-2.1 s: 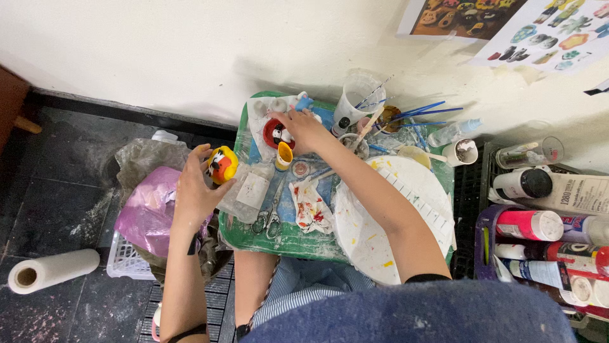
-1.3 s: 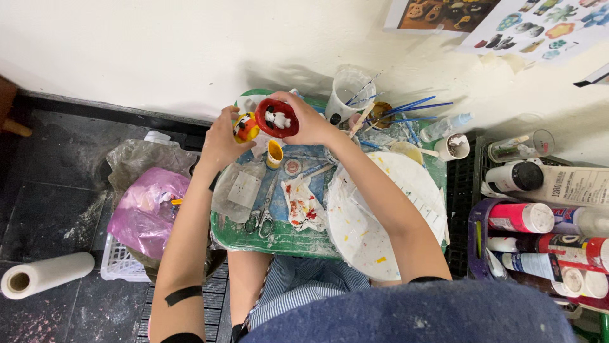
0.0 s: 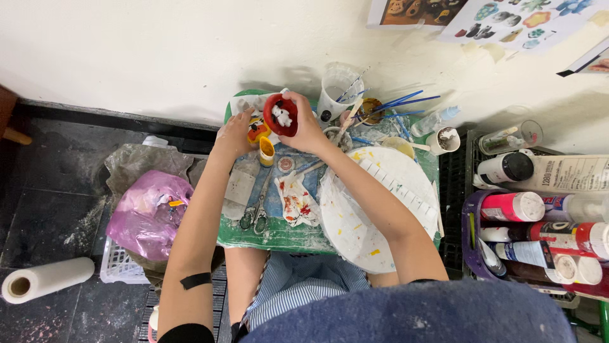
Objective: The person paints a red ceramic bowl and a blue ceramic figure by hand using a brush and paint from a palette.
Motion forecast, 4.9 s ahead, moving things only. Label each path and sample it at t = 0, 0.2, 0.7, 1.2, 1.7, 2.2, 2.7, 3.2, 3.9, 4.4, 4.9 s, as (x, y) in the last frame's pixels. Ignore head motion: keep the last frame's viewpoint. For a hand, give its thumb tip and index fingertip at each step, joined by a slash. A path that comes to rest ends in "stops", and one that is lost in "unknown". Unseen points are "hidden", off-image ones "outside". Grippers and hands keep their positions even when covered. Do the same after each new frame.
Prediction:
red ceramic bowl with white dog figure: (282, 114) (290, 114) (297, 114) (302, 115) (309, 118) (328, 126) (367, 178) (373, 197) (375, 199) (381, 198) (375, 200)
left hand: (259, 149)/(251, 107) (257, 149)/(250, 107) (257, 148)/(248, 106) (256, 149)/(247, 105) (254, 149)/(246, 106) (254, 148)/(244, 109) (336, 207)/(340, 187) (349, 216)/(352, 208) (347, 214)/(350, 206) (319, 208)/(324, 200) (343, 215)/(351, 206)
right hand: (279, 137)/(287, 95) (282, 135)/(300, 90) (287, 134)/(303, 91) (290, 136)/(310, 96) (298, 136)/(319, 97) (317, 145)/(343, 111) (357, 204)/(389, 159) (364, 224)/(391, 175) (361, 225)/(396, 181) (363, 220)/(406, 183) (359, 222)/(400, 186)

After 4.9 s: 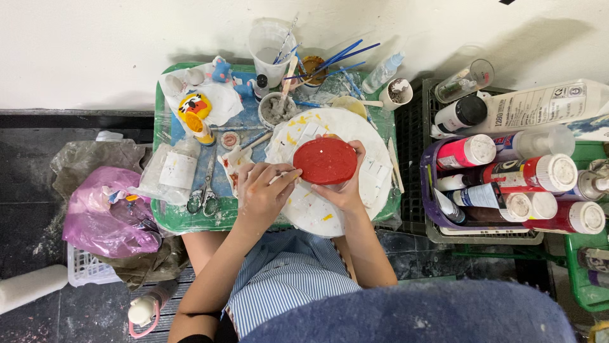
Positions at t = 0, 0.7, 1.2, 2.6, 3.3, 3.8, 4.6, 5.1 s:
right hand: (312, 186)/(347, 143) (306, 189)/(342, 146) (309, 190)/(345, 145) (305, 193)/(342, 149) (308, 193)/(345, 148) (304, 196)/(340, 150) (310, 191)/(346, 148) (309, 192)/(346, 147)

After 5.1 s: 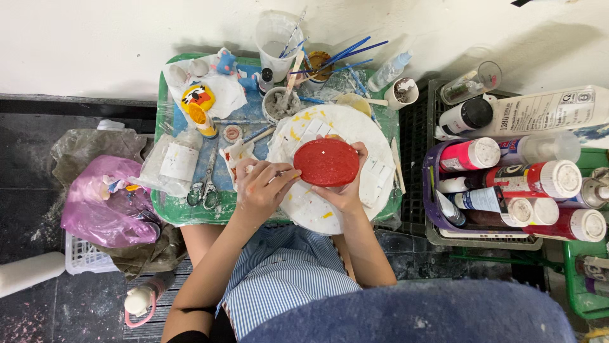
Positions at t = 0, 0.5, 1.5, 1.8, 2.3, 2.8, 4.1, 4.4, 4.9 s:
red ceramic bowl with white dog figure: (326, 162) (324, 163) (317, 170) (313, 172) (312, 174) (293, 169) (306, 161) (309, 166) (302, 157)
left hand: (296, 178)/(296, 172) (292, 176)/(288, 159) (301, 171)/(305, 161) (301, 173)/(299, 167) (317, 205)/(306, 156) (264, 160)/(285, 151) (303, 177)/(293, 145) (293, 172)/(289, 166) (284, 165)/(282, 143)
right hand: (311, 189)/(350, 145) (310, 190)/(347, 146) (301, 197)/(332, 151) (296, 196)/(327, 155) (298, 204)/(315, 158) (293, 194)/(312, 140) (336, 169)/(324, 151) (338, 169)/(325, 153) (331, 170)/(324, 149)

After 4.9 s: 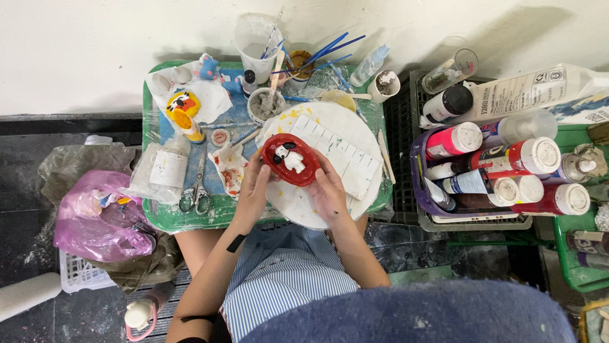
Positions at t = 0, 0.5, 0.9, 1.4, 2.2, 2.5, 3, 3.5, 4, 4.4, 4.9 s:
red ceramic bowl with white dog figure: (290, 159) (276, 168) (270, 169) (272, 168) (330, 175) (308, 179) (212, 229) (134, 284) (122, 293) stops
pink plastic bag: (102, 216) (102, 216) (102, 216) (102, 216) (102, 216) (102, 216) (102, 216) (102, 216) (102, 216) (107, 239) (107, 243)
left hand: (272, 168)/(270, 147) (291, 198)/(258, 139) (265, 194)/(270, 146) (277, 197)/(276, 152) (327, 215)/(309, 146) (294, 183)/(297, 164) (178, 231)/(193, 210) (153, 291)/(102, 282) (138, 282)/(94, 310) (141, 282)/(95, 309) (133, 278)/(97, 311)
right hand: (319, 170)/(311, 150) (292, 198)/(292, 183) (285, 198)/(284, 188) (286, 195)/(289, 189) (356, 159)/(330, 144) (334, 159)/(315, 148) (224, 207)/(210, 196) (148, 277)/(134, 259) (124, 285)/(105, 271) (133, 281)/(113, 280) (113, 279)/(107, 261)

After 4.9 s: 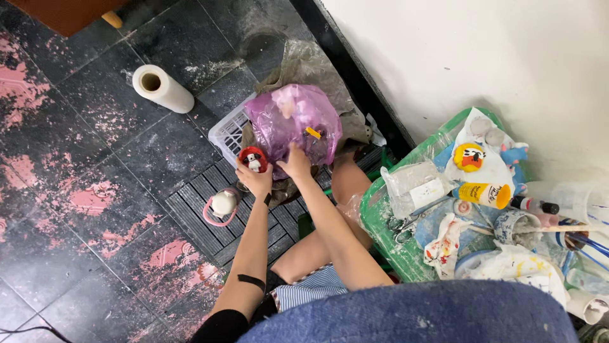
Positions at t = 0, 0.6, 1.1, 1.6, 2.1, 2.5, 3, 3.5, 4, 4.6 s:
red ceramic bowl with white dog figure: (253, 161) (249, 153) (246, 146) (257, 136) stops
larger blue ceramic figure with white hat: (519, 177) (519, 177) (519, 177) (519, 177) (519, 177) (519, 177) (519, 177) hidden hidden (560, 196)
smaller blue ceramic figure with white hat: (514, 153) (514, 153) (514, 153) (514, 153) (514, 153) (514, 153) (514, 153) (513, 129) (560, 114) (496, 181)
pink plastic bag: (292, 125) (297, 127) (294, 120) (293, 119) (312, 107) stops
left hand: (271, 163)/(233, 155) (262, 167)/(231, 140) (258, 171)/(231, 144) (265, 167)/(248, 145) (314, 136)/(304, 119) (461, 166)/(466, 157) (515, 142)/(524, 133) (512, 136)/(522, 107) (569, 123)/(543, 116) (492, 190)/(493, 187)
right hand: (275, 157)/(284, 140) (294, 144)/(297, 145) (295, 153)/(297, 149) (295, 150)/(300, 149) (323, 231)/(321, 210) (515, 282)/(529, 268) (556, 233)/(574, 222) (509, 152)/(513, 151) (542, 161)/(561, 143) (552, 212)/(581, 209)

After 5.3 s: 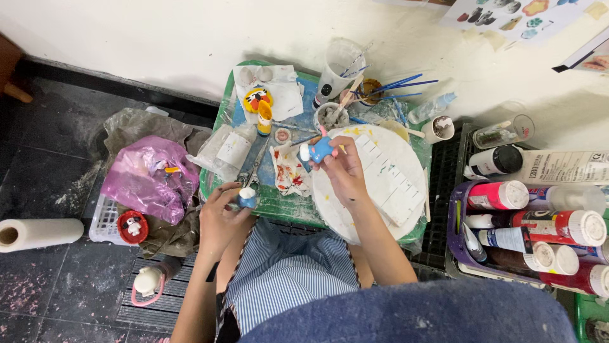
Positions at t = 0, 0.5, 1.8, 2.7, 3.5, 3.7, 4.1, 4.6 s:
larger blue ceramic figure with white hat: (319, 150) (314, 163) (323, 167) (331, 169) (323, 182) (319, 185) (314, 182) (310, 179)
smaller blue ceramic figure with white hat: (247, 198) (242, 198) (281, 211) (292, 206) stops
left hand: (250, 208)/(243, 192) (242, 207)/(235, 189) (280, 221)/(282, 200) (292, 216)/(286, 182) (314, 194)/(319, 181) (314, 198)/(318, 181) (310, 197)/(309, 170) (308, 190)/(300, 154)
right hand: (326, 160)/(331, 146) (317, 174)/(332, 154) (327, 174)/(337, 165) (330, 181)/(347, 165) (325, 188)/(331, 177) (330, 189)/(331, 181) (327, 187)/(322, 172) (328, 174)/(319, 175)

